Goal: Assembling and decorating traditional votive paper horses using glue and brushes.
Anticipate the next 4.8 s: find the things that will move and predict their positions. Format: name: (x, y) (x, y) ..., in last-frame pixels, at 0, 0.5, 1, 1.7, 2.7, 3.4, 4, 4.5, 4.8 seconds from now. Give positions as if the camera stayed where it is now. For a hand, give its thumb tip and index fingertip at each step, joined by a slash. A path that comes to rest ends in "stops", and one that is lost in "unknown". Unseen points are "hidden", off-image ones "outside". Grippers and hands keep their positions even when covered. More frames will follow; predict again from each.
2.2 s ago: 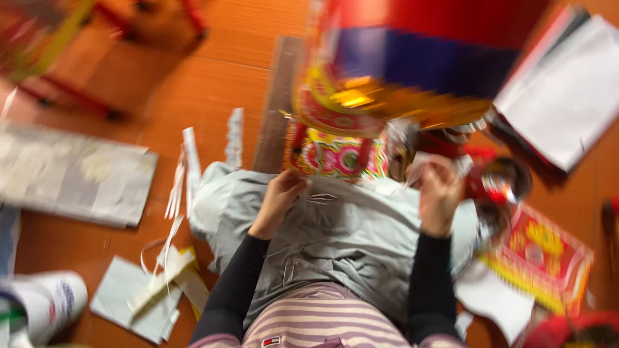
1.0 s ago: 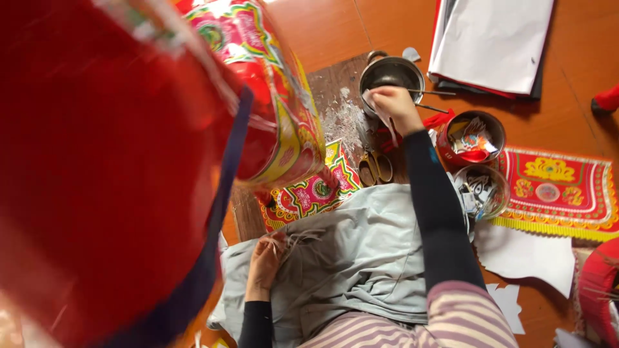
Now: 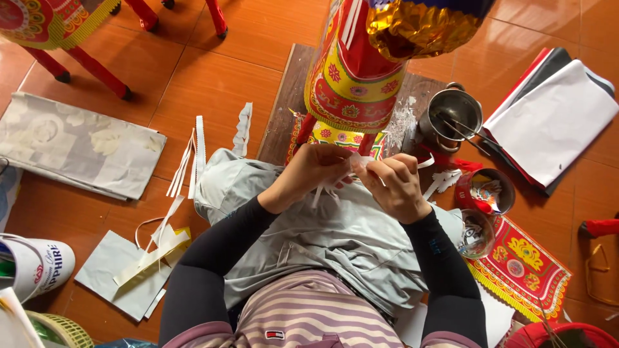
white fringed paper strip: (324, 187) (318, 191) (329, 183) (326, 184) (353, 56) (371, 73) (373, 88) (389, 83) (389, 83)
white fringed paper strip: (422, 162) (418, 159) (427, 158) (377, 169) (457, 78) (447, 81) (434, 88) (436, 81) (426, 84)
left hand: (350, 162)/(356, 159) (348, 167)/(357, 162) (345, 166)/(353, 164) (347, 162)/(354, 161) (333, 27)/outside (369, 49)/outside (373, 41)/outside (332, 3)/outside (332, 33)/outside
right hand: (362, 172)/(354, 165) (365, 175)/(353, 166) (363, 177)/(350, 167) (371, 173)/(364, 171) (495, 40)/outside (507, 25)/outside (478, 7)/outside (472, 20)/outside (493, 34)/outside

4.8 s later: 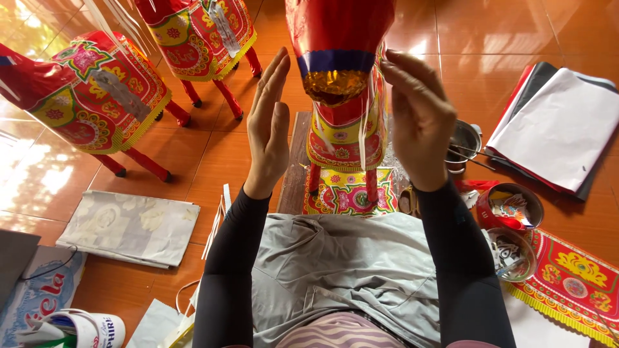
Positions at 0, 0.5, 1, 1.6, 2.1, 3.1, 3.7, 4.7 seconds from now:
black and white paper eye: hidden hidden hidden hidden hidden (494, 255) (500, 254) (439, 220)
left hand: (284, 104)/(285, 60) (276, 99)/(282, 62) (241, 106)/(254, 85) (351, 271)/(346, 280) (342, 277)/(342, 293) (338, 271)/(343, 285) (338, 272)/(343, 285) (369, 245)/(373, 243)
right hand: (395, 83)/(384, 63) (385, 92)/(368, 72) (406, 118)/(405, 104) (398, 210)/(400, 209) (460, 216)/(462, 214) (497, 262)/(505, 266) (489, 253)/(504, 253) (428, 226)/(439, 215)

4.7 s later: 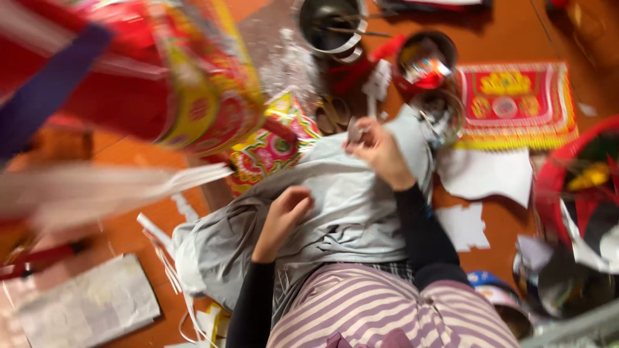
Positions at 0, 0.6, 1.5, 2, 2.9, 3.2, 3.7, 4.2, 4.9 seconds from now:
black and white paper eye: hidden (268, 192) outside outside outside outside outside outside outside
black and white paper eye: (356, 133) (269, 187) (263, 154) (119, 116) outside outside stops
left hand: (307, 200)/(310, 194) (265, 197)/(268, 196) outside outside outside outside outside outside (187, 216)/(182, 209)
right hand: (350, 145)/(354, 128) (274, 199)/(265, 186) (281, 157)/(287, 152) (167, 91)/(151, 87) (8, 71)/(15, 52) (14, 58)/outside outside (20, 88)/outside (344, 54)/(339, 49)

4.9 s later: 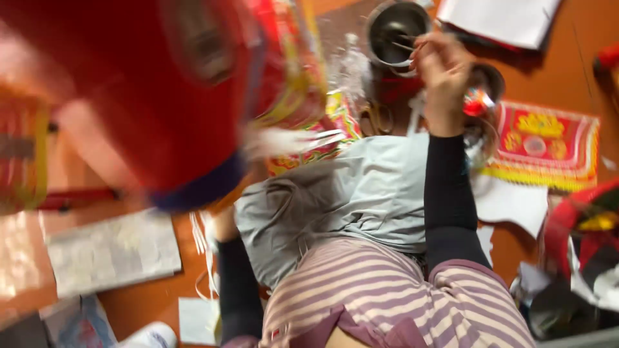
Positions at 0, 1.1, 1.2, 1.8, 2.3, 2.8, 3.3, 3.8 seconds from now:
white jagged paper cutout: (417, 106) (425, 100) (427, 102) (346, 155) (335, 177) (327, 175) (312, 175) (283, 173)
white jagged paper cutout: hidden hidden hidden hidden (347, 162) (403, 105) (408, 116) (413, 127)
long-handled glue brush: hidden (407, 55) (407, 55) (407, 55) (407, 55) (407, 55) (407, 55) (420, 52)
left hand: (229, 175)/(225, 168) (315, 196)/(317, 189) (318, 195)/(319, 189) (332, 175)/(333, 167) (329, 176)/(326, 172) (317, 169)/(319, 170) (305, 170)/(305, 166) (283, 177)/(284, 170)
right hand: (425, 47)/(421, 42) (421, 106)/(427, 102) (423, 108)/(434, 103) (364, 151)/(355, 151) (345, 173)/(342, 159) (412, 123)/(406, 115) (403, 76)/(403, 67) (414, 76)/(415, 75)

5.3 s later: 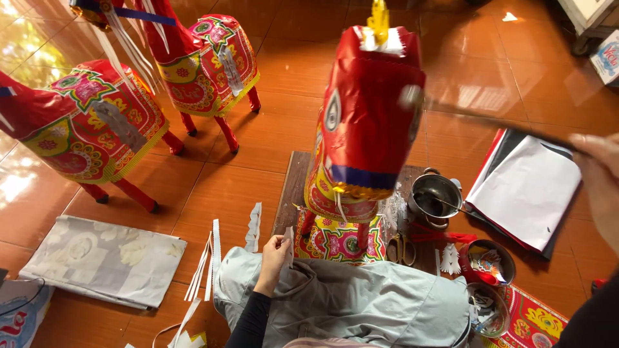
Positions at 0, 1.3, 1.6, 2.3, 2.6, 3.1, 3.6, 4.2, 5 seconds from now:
white jagged paper cutout: (289, 246) (298, 251) (302, 252) (374, 260) (400, 261) (394, 224) (380, 125) (374, 117) (371, 127)
long-handled glue brush: (493, 120) hidden (448, 162) (460, 210) stops
left hand: (289, 238)/(289, 239) (295, 243)/(297, 242) (299, 243)/(302, 242) (369, 279)/(368, 265) (386, 290)/(387, 274) (364, 289)/(350, 268) (360, 200)/(375, 144) (357, 192)/(369, 138) (310, 178)/(340, 134)

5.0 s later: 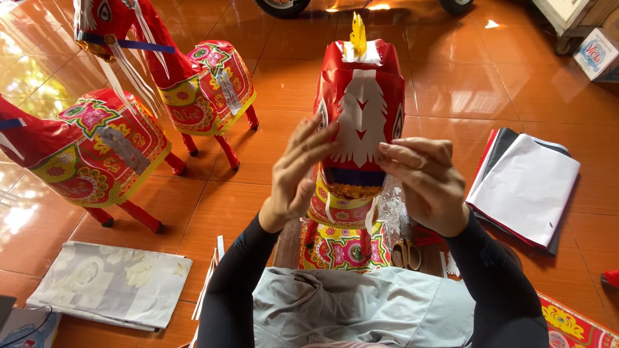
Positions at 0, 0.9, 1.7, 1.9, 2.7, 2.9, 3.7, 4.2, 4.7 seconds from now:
left hand: (311, 179)/(338, 138) (331, 155)/(342, 114) (326, 209)/(336, 168) (318, 209)/(329, 168) (319, 302)/(324, 289) (326, 301)/(328, 289) (332, 303)/(332, 290) stops
right hand: (392, 167)/(383, 162) (387, 110)/(359, 91) (397, 207)/(385, 174) (410, 208)/(395, 181) (431, 287)/(429, 290) (477, 307)/(475, 308) (465, 274)/(464, 268) (452, 272)/(451, 262) (461, 267)/(464, 257)

